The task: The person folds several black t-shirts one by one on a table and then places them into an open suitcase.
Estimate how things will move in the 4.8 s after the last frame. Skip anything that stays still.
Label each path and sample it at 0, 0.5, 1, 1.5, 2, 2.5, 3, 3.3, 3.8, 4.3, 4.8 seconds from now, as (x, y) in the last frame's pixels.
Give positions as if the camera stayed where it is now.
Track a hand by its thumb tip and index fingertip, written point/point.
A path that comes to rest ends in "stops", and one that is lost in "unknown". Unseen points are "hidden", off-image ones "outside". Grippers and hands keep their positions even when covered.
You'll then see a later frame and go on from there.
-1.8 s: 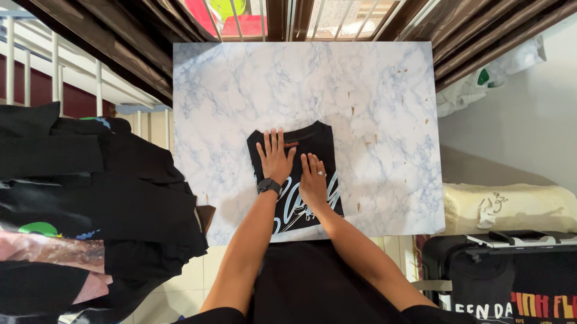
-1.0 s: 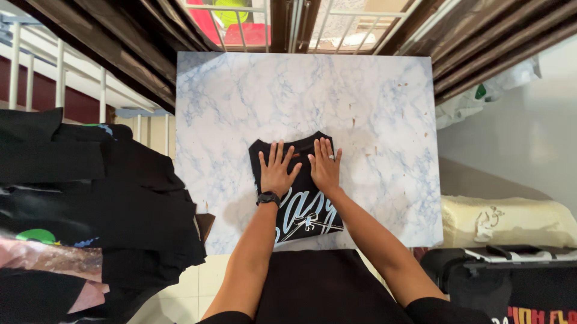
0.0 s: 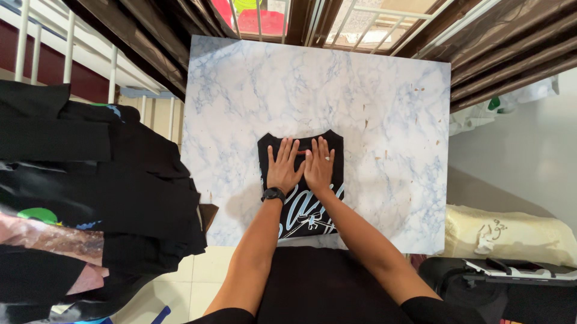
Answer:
left hand: (304, 162)/(297, 140) (278, 153)/(269, 137) (278, 145)/(269, 129) (293, 193)/(290, 174) (281, 202)/(271, 186) (307, 217)/(306, 199) (294, 212)/(286, 196) (275, 207)/(261, 195) (284, 207)/(276, 194) (307, 197)/(299, 179) (273, 188)/(261, 173)
right hand: (307, 153)/(314, 138) (307, 153)/(313, 140) (306, 153)/(313, 137) (306, 195)/(310, 178) (325, 200)/(333, 183) (316, 215)/(321, 196) (320, 212)/(323, 194) (332, 206)/(336, 187) (348, 198)/(358, 183) (323, 213)/(323, 198) (309, 216)/(312, 199)

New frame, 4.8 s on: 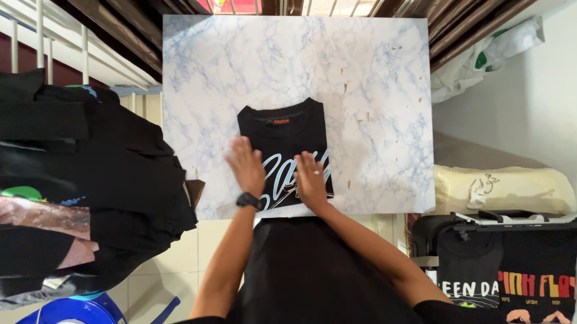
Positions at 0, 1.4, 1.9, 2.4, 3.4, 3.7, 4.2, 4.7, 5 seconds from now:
black t-shirt with light blue script print: (286, 155) (293, 165) (339, 173) (403, 176) outside outside outside outside outside
left hand: (258, 152)/(244, 138) (281, 162)/(273, 146) (339, 173)/(325, 154) (405, 176)/(384, 158) outside outside outside/(572, 182) outside outside
right hand: (295, 174)/(296, 158) (308, 162)/(312, 152) (344, 170)/(345, 161) (407, 179)/(408, 164) outside outside outside outside outside

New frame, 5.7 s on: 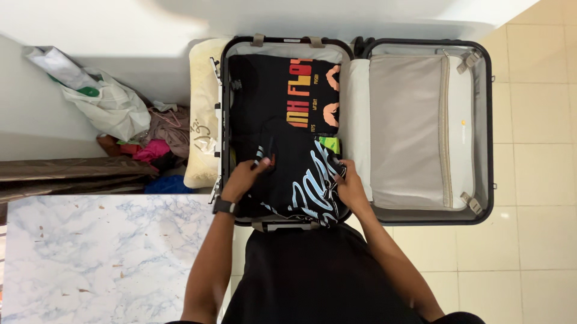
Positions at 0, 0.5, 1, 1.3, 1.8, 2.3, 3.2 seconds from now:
black t-shirt with light blue script print: (296, 175) (291, 174) (284, 178) (280, 143) (269, 45) (257, 44) (264, 48)
left hand: (266, 159)/(254, 164) (260, 184)/(255, 182) (263, 187)/(244, 172) (258, 155)/(241, 138) (243, 56)/(226, 40) (223, 48)/(207, 36) (231, 54)/(220, 33)
right hand: (337, 175)/(341, 161) (332, 163)/(338, 150) (321, 177)/(330, 168) (320, 140)/(326, 129) (310, 46)/(320, 25) (302, 50)/(312, 36) (309, 65)/(318, 48)

